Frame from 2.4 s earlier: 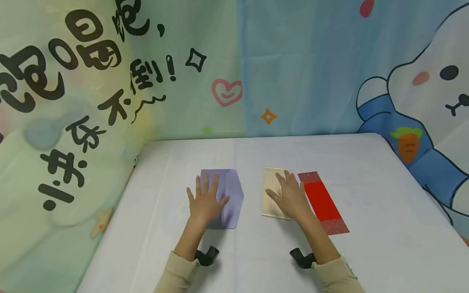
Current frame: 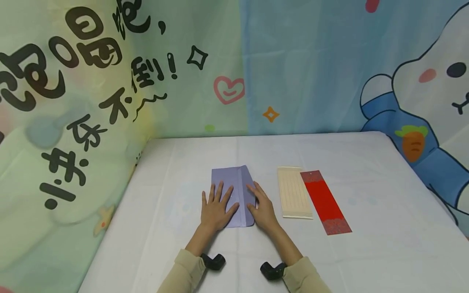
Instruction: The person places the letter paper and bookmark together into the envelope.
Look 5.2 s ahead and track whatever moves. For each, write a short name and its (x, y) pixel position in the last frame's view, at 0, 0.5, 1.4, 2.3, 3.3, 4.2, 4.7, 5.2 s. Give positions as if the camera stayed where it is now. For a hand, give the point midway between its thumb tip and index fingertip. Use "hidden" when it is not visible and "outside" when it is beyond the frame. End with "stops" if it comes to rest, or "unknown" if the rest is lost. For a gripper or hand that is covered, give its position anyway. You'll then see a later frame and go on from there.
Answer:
right hand: (257, 193) (256, 193) (256, 191) (256, 192) (256, 193) (259, 195) (278, 189) (290, 195)

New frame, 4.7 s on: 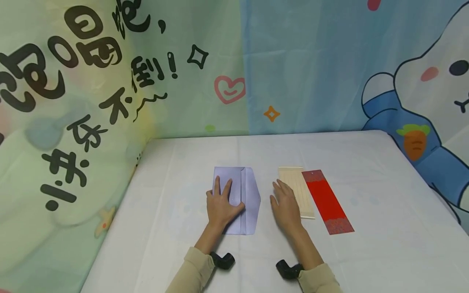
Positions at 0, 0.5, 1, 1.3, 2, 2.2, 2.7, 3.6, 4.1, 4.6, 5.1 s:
cream letter paper: (296, 192) (291, 193) (281, 196) (281, 197) (280, 196) (280, 195) (270, 194) (255, 200) (252, 201) stops
right hand: (279, 188) (291, 195) (290, 191) (289, 192) (292, 192) (291, 192) (283, 190) (269, 196) (263, 198) (259, 198) (260, 200)

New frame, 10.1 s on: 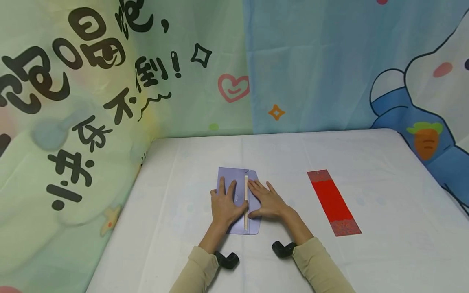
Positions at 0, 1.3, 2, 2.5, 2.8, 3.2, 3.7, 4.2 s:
red bookmark: (333, 201) (333, 201) (333, 201) (333, 201) (331, 202) (329, 202) (324, 197) (279, 193)

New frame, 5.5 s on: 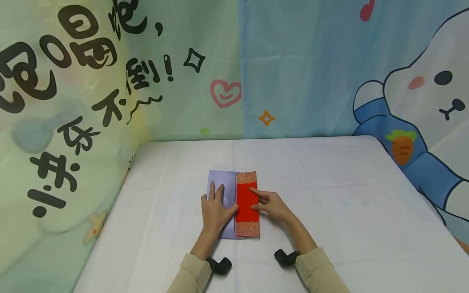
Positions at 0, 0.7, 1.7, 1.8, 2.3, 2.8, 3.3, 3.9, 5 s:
red bookmark: (248, 203) (246, 204) (243, 204) (242, 205) (242, 205) (242, 205) (240, 204) stops
right hand: (259, 195) (256, 194) (253, 196) (252, 196) (250, 198) (250, 202) (251, 202) (249, 202) (254, 193)

